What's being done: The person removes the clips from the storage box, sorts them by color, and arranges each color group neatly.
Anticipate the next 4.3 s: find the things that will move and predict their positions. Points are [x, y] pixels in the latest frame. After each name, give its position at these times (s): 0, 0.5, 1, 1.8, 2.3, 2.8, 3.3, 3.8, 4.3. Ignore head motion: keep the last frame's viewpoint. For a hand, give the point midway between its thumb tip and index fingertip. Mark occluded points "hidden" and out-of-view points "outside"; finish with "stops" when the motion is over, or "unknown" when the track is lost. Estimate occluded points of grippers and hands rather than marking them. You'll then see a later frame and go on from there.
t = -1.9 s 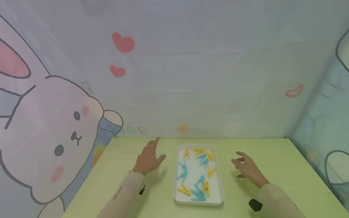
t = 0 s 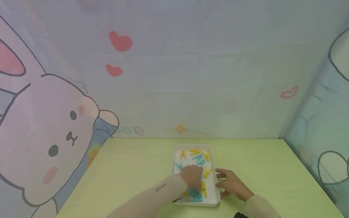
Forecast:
blue clothespin: hidden hidden [199, 157] [181, 147] [169, 146] hidden hidden hidden hidden
left hand: [197, 178] [197, 173] [197, 161] [180, 145] [169, 144] [165, 151] [166, 152] [166, 152] [171, 137]

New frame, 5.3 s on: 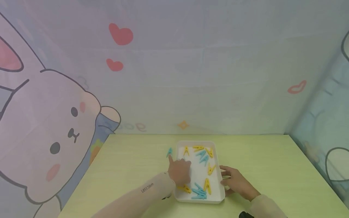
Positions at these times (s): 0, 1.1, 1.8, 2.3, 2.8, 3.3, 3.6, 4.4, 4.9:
blue clothespin: hidden hidden [175, 146] [164, 144] [163, 147] hidden hidden hidden [162, 151]
left hand: [186, 168] [187, 163] [175, 144] [165, 142] [164, 146] [164, 147] [164, 147] [182, 142] [198, 174]

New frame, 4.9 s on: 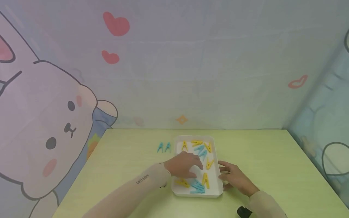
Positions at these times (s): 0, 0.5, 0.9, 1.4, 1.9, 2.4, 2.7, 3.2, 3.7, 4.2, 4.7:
blue clothespin: [198, 186] [198, 186] [200, 186] [201, 186] [202, 166] [190, 144] [177, 134] [161, 132] [156, 137] [155, 139] [155, 140]
left hand: [196, 169] [197, 179] [198, 180] [199, 181] [201, 165] [190, 142] [179, 132] [163, 131] [158, 135] [157, 136] [156, 138]

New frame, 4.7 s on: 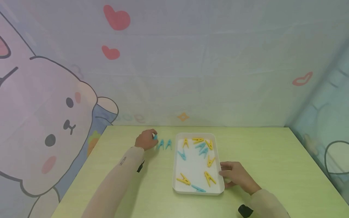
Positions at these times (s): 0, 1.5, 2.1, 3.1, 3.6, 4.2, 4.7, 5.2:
blue clothespin: [198, 189] [198, 189] [198, 189] [198, 189] [200, 188] [200, 187] [203, 164] [191, 140]
left hand: [157, 135] [155, 137] [180, 137] [200, 185] [199, 186] [198, 183] [202, 164] [192, 138]

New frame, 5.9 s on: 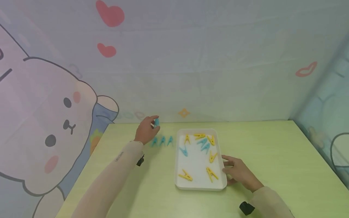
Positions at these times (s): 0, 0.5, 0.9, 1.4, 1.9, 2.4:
blue clothespin: [156, 123] [148, 132] [148, 138] stops
left hand: [159, 121] [150, 130] [150, 136] [150, 137] [153, 131] [182, 134]

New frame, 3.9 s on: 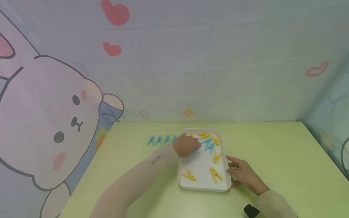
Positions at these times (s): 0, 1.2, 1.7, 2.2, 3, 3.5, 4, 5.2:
blue clothespin: [194, 152] [181, 124] [164, 120] [149, 122] [145, 134] [145, 136] hidden [144, 140]
left hand: [193, 147] [181, 123] [166, 119] [151, 121] [146, 133] [147, 134] [149, 124] [206, 129]

